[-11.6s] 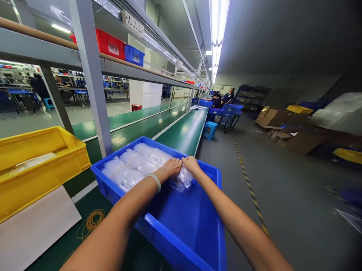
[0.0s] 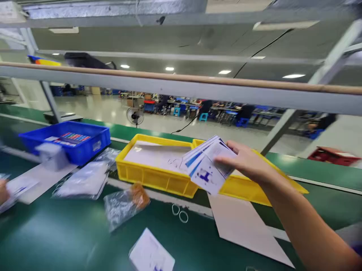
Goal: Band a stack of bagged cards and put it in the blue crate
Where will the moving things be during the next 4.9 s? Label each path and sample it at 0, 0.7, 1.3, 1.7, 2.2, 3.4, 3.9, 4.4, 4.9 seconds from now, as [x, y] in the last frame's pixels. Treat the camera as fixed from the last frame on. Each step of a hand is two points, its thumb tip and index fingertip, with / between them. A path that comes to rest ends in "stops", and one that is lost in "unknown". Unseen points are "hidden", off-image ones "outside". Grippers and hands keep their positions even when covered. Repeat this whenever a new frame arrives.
stack of white and blue printed cards: [209, 166] outside outside outside outside outside stops
white rubber bands: [180, 213] [180, 213] [180, 213] [180, 213] [179, 211] [135, 255] [80, 219] [91, 206] [92, 207]
left hand: [128, 226]/[124, 210] outside outside outside outside [141, 266]/[138, 253] [91, 210]/[86, 218] [93, 201]/[90, 205] [72, 257]/[66, 249]
right hand: [211, 157]/[214, 153] outside outside outside [181, 210]/[178, 213] [132, 253]/[135, 254] [163, 232]/[161, 234] unknown

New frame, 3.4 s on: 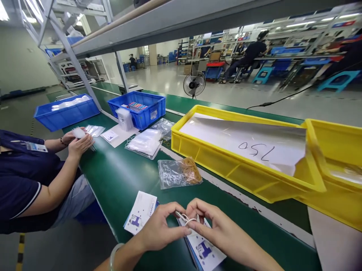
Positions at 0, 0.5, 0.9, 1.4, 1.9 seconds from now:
white rubber bands: [187, 219] [142, 168] [148, 162] stops
left hand: [194, 234]/[190, 220] [149, 165]/[145, 169] [149, 159]/[147, 161] [137, 190]/[134, 183] [149, 216]/[144, 201]
right hand: [186, 218]/[189, 220] [218, 215]/[213, 214] unknown

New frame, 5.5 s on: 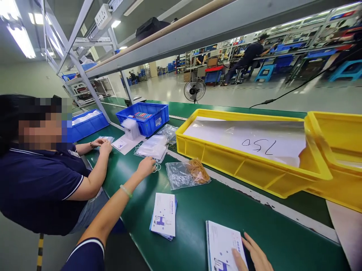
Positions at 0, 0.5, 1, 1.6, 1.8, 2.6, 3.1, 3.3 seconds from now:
stack of white and blue printed cards: [225, 249] [225, 249] [225, 249] [225, 249] [225, 249] [242, 248] [240, 249] [239, 253]
left hand: [156, 166]/[155, 165] [152, 167]/[152, 166] [158, 175]/[157, 163] [198, 265]/[204, 250] [192, 249]/[198, 243] [206, 251]/[210, 243] [226, 254]/[238, 246] [217, 248]/[240, 259]

